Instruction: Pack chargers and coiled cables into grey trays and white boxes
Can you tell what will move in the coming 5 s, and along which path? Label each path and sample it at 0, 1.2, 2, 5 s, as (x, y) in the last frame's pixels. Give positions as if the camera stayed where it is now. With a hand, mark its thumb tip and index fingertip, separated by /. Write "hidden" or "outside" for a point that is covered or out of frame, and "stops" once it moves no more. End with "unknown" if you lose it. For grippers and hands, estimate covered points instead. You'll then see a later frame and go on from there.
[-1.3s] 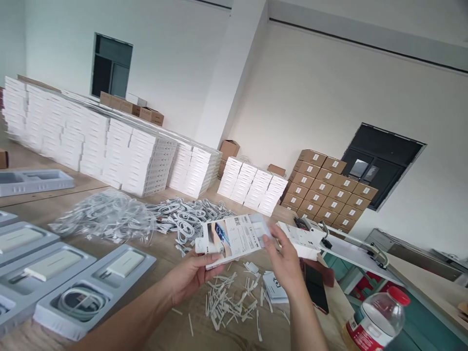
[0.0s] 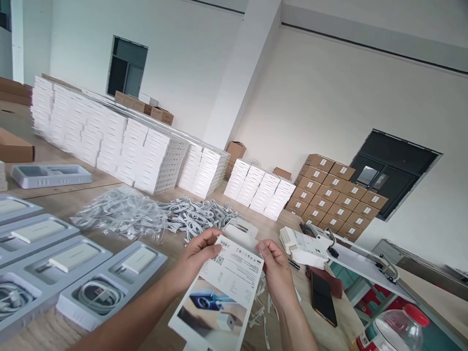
white printed charger box: (218, 295) (219, 307) (219, 296) outside
left hand: (222, 245)/(224, 239) (230, 262)/(235, 243) (221, 245)/(222, 238) (216, 248)/(219, 244)
right hand: (259, 242)/(257, 250) (243, 261)/(241, 266) (254, 259)/(244, 249) unknown

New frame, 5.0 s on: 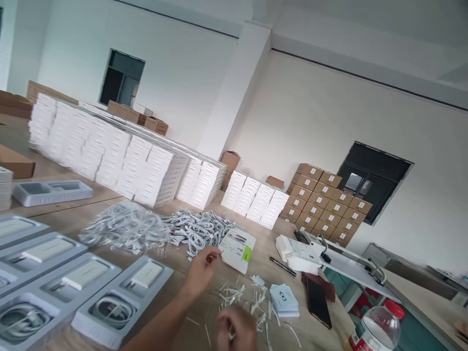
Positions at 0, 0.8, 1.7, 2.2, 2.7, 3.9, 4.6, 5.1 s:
white printed charger box with green side: (238, 250) (235, 254) (226, 328) (222, 336) (225, 342) outside (216, 350) (221, 339)
small white hang tab: hidden hidden hidden hidden (264, 276) (260, 280) (261, 277) (245, 283)
left hand: (223, 257)/(226, 253) (212, 247)/(216, 263) (239, 286)/(243, 280) (241, 299)/(239, 296) (242, 310)/(244, 307) (241, 345)/(256, 327) (247, 330)/(253, 330) (249, 287)/(250, 302)

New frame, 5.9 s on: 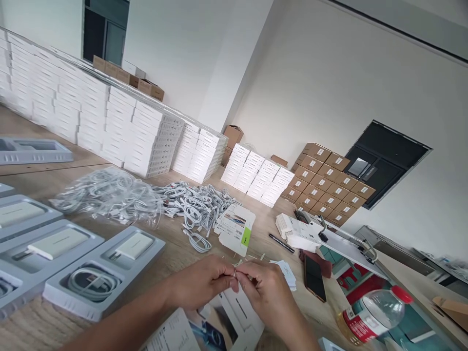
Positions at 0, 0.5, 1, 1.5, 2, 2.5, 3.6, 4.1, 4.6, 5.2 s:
white printed charger box with green side: (205, 330) (197, 315) (199, 316) (209, 304) (214, 303) (211, 301) (214, 302) (215, 300) (217, 299) (217, 283)
small white hang tab: (235, 272) (233, 262) (233, 263) (236, 256) (235, 254) (233, 250) hidden hidden hidden hidden
thin adhesive backing strip: (238, 265) (260, 260) hidden hidden hidden hidden hidden hidden hidden hidden
left hand: (241, 281)/(239, 297) (230, 261)/(219, 273) (231, 262)/(221, 274) (226, 253)/(227, 249) (227, 255)/(225, 254) (226, 253)/(225, 252) (233, 261)/(230, 253) (233, 258)/(231, 253) (234, 254)/(226, 257) unknown
right hand: (240, 271)/(238, 288) (264, 274)/(260, 285) (257, 267)/(248, 266) (250, 257)/(245, 259) (252, 257)/(243, 258) (248, 260)/(239, 264) (245, 267)/(246, 250) (249, 261)/(245, 245) (249, 258)/(247, 247) (267, 243)/(263, 240)

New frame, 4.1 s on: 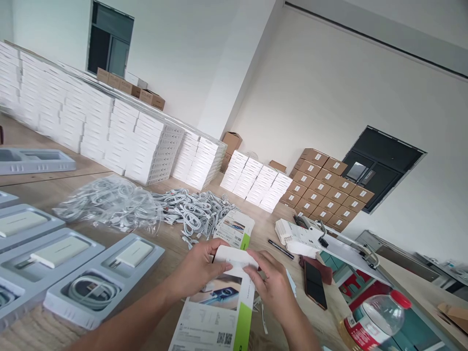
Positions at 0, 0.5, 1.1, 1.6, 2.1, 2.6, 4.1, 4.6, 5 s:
white printed charger box with green side: (215, 307) (217, 306) (217, 290) (216, 300) (230, 270) (231, 276) (221, 310) stops
right hand: (249, 268)/(245, 251) (249, 265)/(247, 253) (266, 249)/(263, 246) (256, 255)/(255, 263) (248, 260)/(236, 261) (257, 253)/(256, 234) (257, 257)/(256, 267) (250, 269)/(249, 271) (247, 270)/(249, 277)

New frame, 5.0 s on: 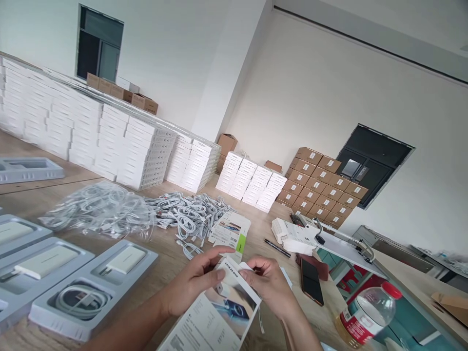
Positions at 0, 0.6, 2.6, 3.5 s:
white printed charger box with green side: (214, 312) (205, 300) hidden (210, 247)
small white instruction leaflet: (287, 278) (287, 278) (273, 280) (276, 269)
left hand: (226, 270)/(233, 253) (217, 248)/(220, 245) unknown
right hand: (240, 271)/(243, 278) (242, 263)/(231, 254) (273, 274)/(273, 269) (281, 250)/(280, 259)

